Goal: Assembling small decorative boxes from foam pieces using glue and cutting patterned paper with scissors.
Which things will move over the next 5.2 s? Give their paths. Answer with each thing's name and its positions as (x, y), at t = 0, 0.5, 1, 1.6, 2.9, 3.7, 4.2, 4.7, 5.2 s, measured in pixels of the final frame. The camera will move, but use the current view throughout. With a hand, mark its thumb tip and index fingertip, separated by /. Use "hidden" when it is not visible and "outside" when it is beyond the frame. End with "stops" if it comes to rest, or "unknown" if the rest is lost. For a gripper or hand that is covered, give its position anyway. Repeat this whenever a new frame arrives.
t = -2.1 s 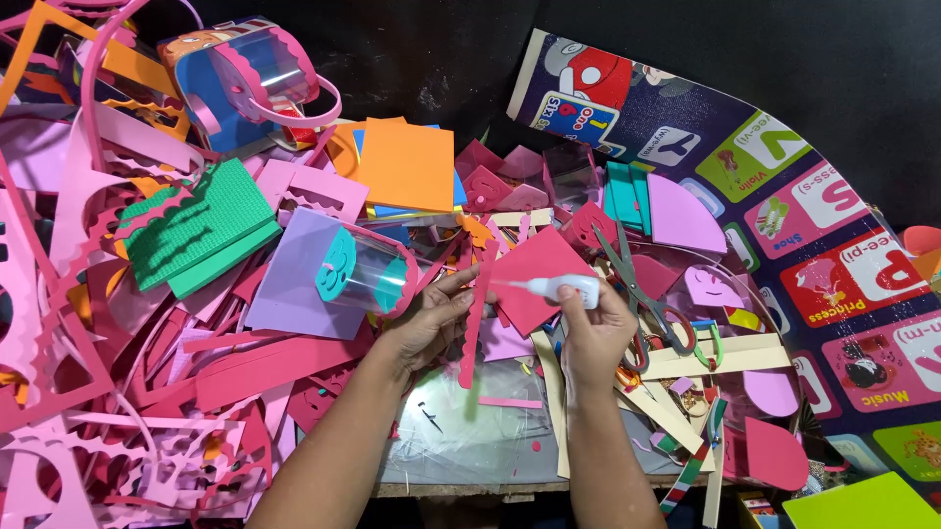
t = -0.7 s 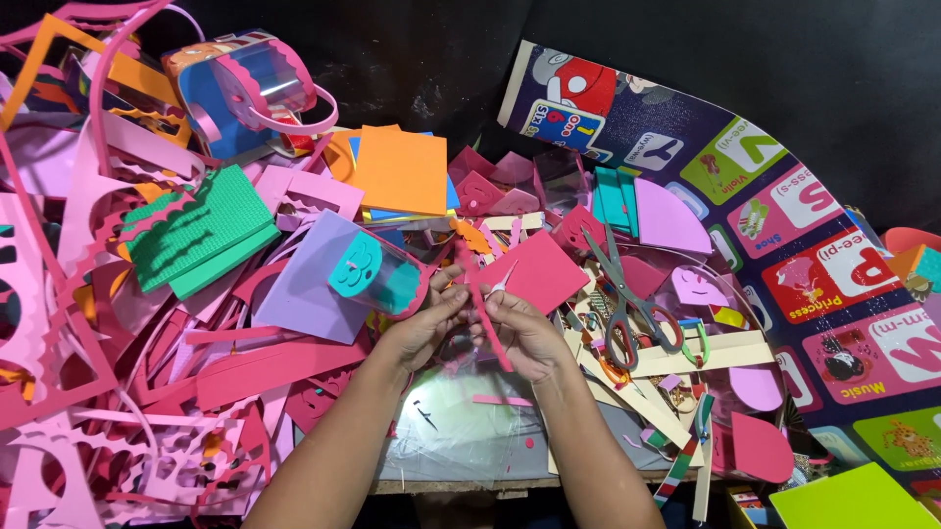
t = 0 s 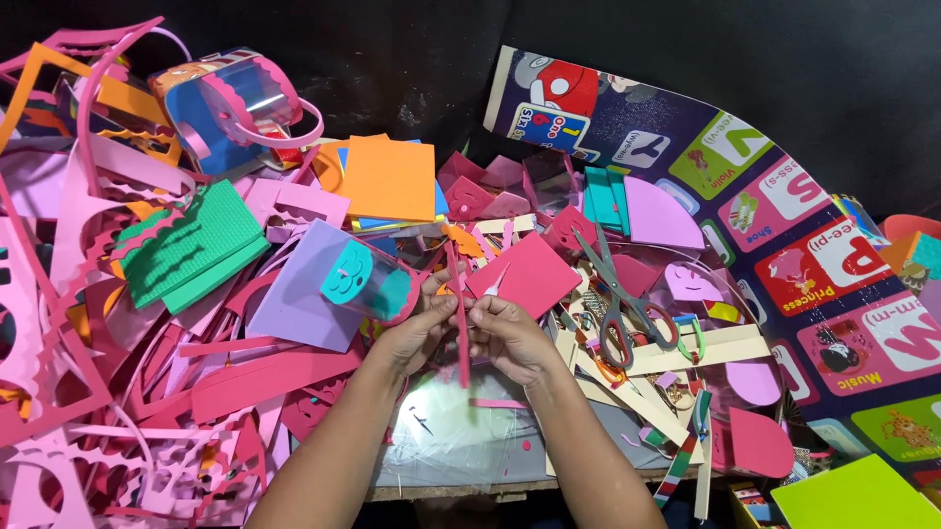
pink scalloped foam strip: (460, 314) (473, 303) (484, 297) (494, 299) (498, 293) (493, 285) (501, 285) (503, 291) (526, 283)
clear box with purple foam base and teal end: (338, 284) (338, 284) (391, 287) (434, 250) (456, 307) (450, 306) (455, 302) (462, 309) (470, 296)
left hand: (461, 294)/(461, 270) (444, 289)/(456, 281) (419, 300)/(410, 266) (396, 261)/(398, 225) (453, 319)/(452, 321) (412, 300)/(405, 277) (438, 325)/(424, 260) (452, 327)/(448, 284) (462, 326)/(446, 265)
right hand: (467, 312)/(469, 314) (481, 303)/(483, 302) (492, 294)/(488, 283) (506, 295)/(502, 278) (500, 302)/(503, 292) (481, 299)/(487, 282) (496, 291)/(497, 280) (512, 292)/(506, 289) (533, 286)/(528, 278)

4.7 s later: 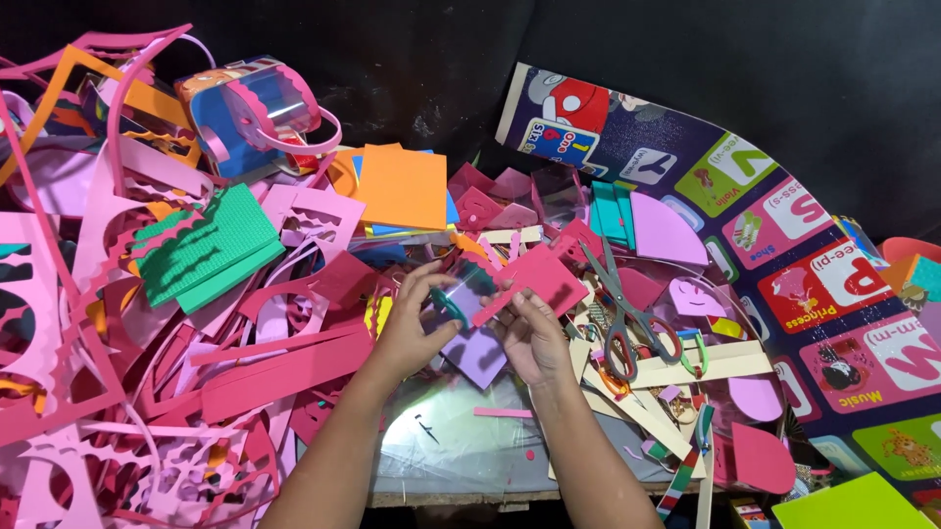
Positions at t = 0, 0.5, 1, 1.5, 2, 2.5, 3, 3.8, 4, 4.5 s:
pink scalloped foam strip: (509, 294) (532, 287) (527, 287) (524, 278) (523, 280) (521, 281) (516, 277) (503, 284) stops
clear box with purple foam base and teal end: (468, 312) (476, 298) (463, 294) (466, 298) (465, 297) (467, 299) (466, 299) (456, 287) stops
left hand: (458, 328)/(455, 285) (468, 328)/(454, 267) (445, 310)/(428, 270) (448, 311)/(432, 275) (449, 312)/(432, 277) (446, 313)/(432, 281) (448, 313)/(433, 281) (444, 307)/(422, 275) (442, 304)/(420, 272) (455, 316)/(414, 269)
right hand: (517, 296)/(512, 292) (538, 290)/(534, 282) (510, 298)/(518, 286) (501, 301)/(512, 293) (500, 300)/(511, 296) (489, 304)/(506, 296) (487, 307)/(513, 290) (476, 311)/(475, 302) (490, 318)/(478, 301) (482, 321)/(467, 304)

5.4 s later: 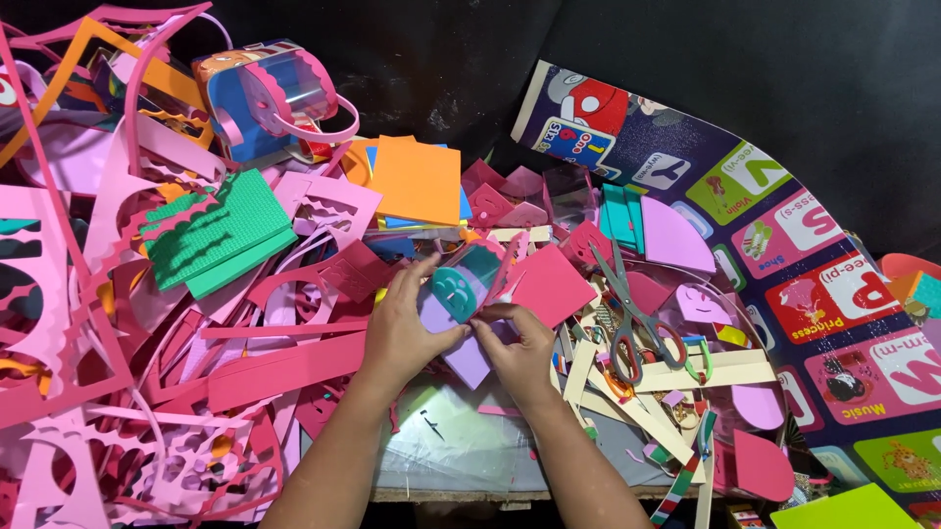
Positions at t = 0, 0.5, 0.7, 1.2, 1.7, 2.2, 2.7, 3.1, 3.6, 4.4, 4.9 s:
pink scalloped foam strip: (503, 275) (496, 270) (487, 267) (491, 269) (486, 270) (489, 280) (495, 290) (497, 295) (497, 297) (499, 294) (542, 287)
clear box with purple foam base and teal end: (462, 298) (466, 299) (466, 301) (479, 305) (484, 307) (488, 309) (495, 310) (496, 312) (497, 314) (489, 314) (504, 301)
left hand: (464, 330)/(436, 259) (467, 331)/(443, 268) (469, 329)/(444, 268) (476, 333)/(460, 274) (480, 333)/(468, 279) (490, 340)/(471, 283) (463, 317)/(462, 284) (463, 317)/(468, 283) (467, 319)/(472, 285) (458, 308)/(450, 275) (470, 320)/(473, 288)
right hand: (473, 320)/(480, 313) (476, 316)/(485, 312) (476, 314)/(487, 312) (492, 309)/(503, 307) (496, 305)/(506, 302) (504, 299)/(505, 298) (514, 307)/(516, 301) (506, 306)/(512, 307) (503, 310)/(503, 308) (478, 342)/(491, 293) (489, 324)/(543, 273)

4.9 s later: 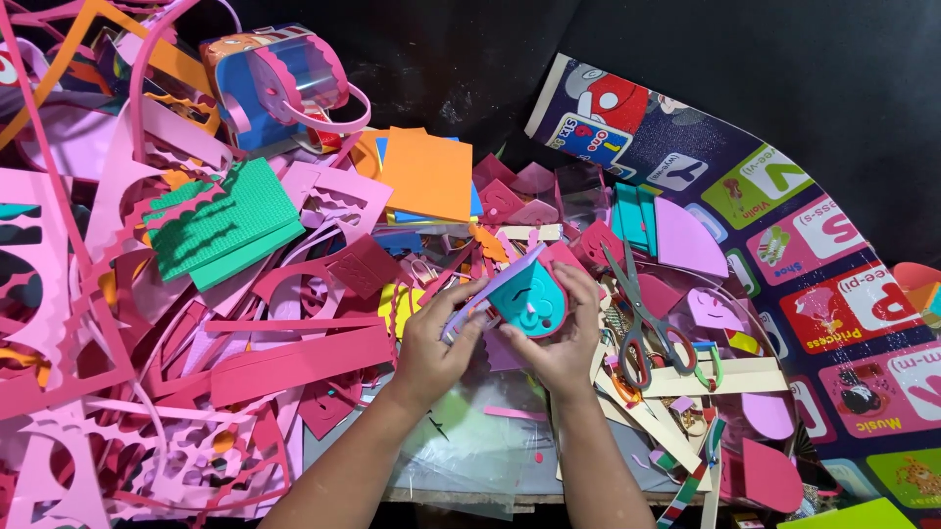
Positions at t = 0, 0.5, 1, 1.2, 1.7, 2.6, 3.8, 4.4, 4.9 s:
pink scalloped foam strip: (556, 287) (552, 319) (531, 389) (487, 338) (484, 330) (486, 332) (448, 290) hidden hidden
clear box with purple foam base and teal end: (516, 300) (512, 310) (508, 344) (482, 323) (486, 303) (488, 306) (467, 290) (476, 286) (477, 287)
scissors with gray and red handles: (640, 316) (640, 316) (640, 316) (640, 316) (640, 316) (640, 316) (665, 310) (528, 308) (517, 303)
left hand: (481, 318)/(484, 286) (470, 312)/(484, 296) (473, 321)/(478, 302) (454, 297)/(416, 276) (498, 348)/(476, 281) (492, 347)/(474, 283) (453, 293)/(452, 270) (463, 300)/(465, 284) (467, 303)/(468, 288)
right hand: (499, 323)/(557, 272) (566, 297)/(550, 292) (549, 339)/(516, 301) (506, 314)/(502, 287) (493, 325)/(504, 299) (512, 311)/(509, 293) (634, 347)/(636, 324) (555, 352)/(569, 313) (547, 340)/(562, 297)

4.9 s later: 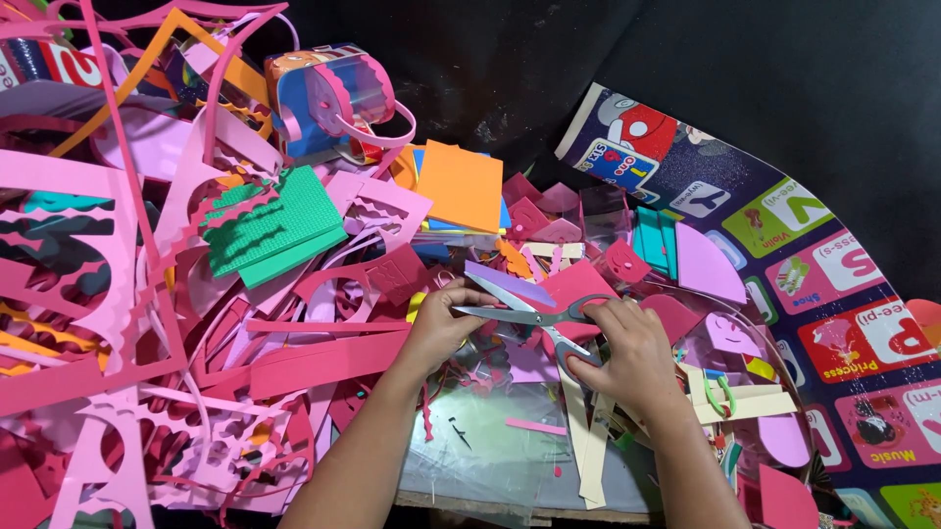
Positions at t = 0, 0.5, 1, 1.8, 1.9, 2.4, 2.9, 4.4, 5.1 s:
scissors with gray and red handles: (541, 319) (539, 320) (540, 320) (661, 304) (675, 308) (573, 324) (551, 310) (559, 320) (557, 320)
left hand: (491, 316)/(493, 301) (495, 319)/(494, 301) (494, 317)/(491, 300) (501, 313)/(497, 299) (503, 315)/(499, 301) (503, 312)/(505, 298) (505, 319)/(511, 310) stops
right hand: (567, 356)/(584, 315) (565, 351)/(581, 317) (561, 349)/(581, 320) (647, 343)/(684, 333) (662, 351)/(702, 344) (581, 370)/(598, 330) (566, 353)/(582, 316) (585, 343)/(601, 313) (583, 344)/(598, 311)

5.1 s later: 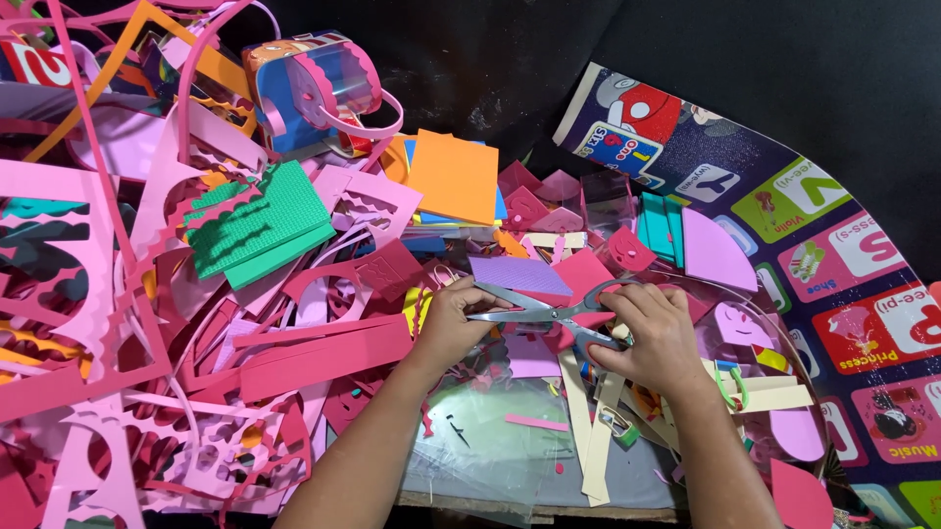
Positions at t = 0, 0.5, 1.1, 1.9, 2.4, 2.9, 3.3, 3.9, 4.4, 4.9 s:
small white glue bottle: hidden hidden hidden hidden hidden hidden hidden (520, 320) (525, 320) (541, 325)
pink scalloped foam strip: hidden hidden hidden hidden (502, 298) (499, 314) (500, 316) (449, 291) (468, 288) (459, 284)
clear box with purple foam base and teal end: (518, 297) (517, 297) (518, 294) (520, 295) (515, 291) (518, 293) (518, 295) (470, 286) (483, 287) (475, 283)
scissors with gray and red handles: (556, 314) (557, 314) (558, 315) (656, 313) stops
left hand: (508, 315)/(510, 304) (507, 317)/(511, 309) (507, 311)/(492, 289) (511, 314)/(496, 289) (514, 306)/(489, 279) (507, 315)/(493, 285) (513, 314)/(494, 275) (450, 305)/(448, 281) (467, 297)/(452, 265) (464, 281)/(449, 262)
right hand: (584, 338)/(599, 304) (591, 334)/(604, 304) (584, 337)/(604, 310) (658, 361)/(685, 341) (543, 316)/(556, 268) (542, 329)/(563, 287) (543, 328)/(563, 283) (554, 309)/(564, 287) (515, 341)/(521, 319) (526, 333)/(524, 309)

